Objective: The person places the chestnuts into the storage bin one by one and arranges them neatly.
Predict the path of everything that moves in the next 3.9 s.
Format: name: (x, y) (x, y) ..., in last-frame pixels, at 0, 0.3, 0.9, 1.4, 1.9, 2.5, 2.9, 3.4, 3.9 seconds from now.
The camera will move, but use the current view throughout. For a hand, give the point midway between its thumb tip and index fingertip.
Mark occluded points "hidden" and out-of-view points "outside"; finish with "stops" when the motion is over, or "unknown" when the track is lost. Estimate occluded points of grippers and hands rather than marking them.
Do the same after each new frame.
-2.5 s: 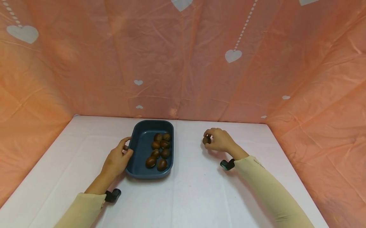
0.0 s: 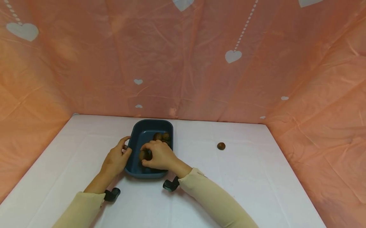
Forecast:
brown chestnut: (144, 155) (141, 156) (141, 159) (141, 161) stops
right hand: (139, 157) (138, 158) (138, 160) (139, 162) (139, 162) (140, 158) (163, 147) (193, 141) (215, 143)

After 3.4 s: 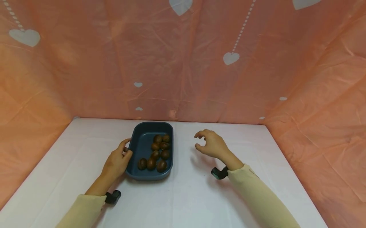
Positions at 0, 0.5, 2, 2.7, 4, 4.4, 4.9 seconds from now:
brown chestnut: (221, 147) (221, 147) (215, 143) (190, 140) (145, 151) stops
right hand: (193, 142) (214, 144) (212, 143) (187, 142) (142, 152) stops

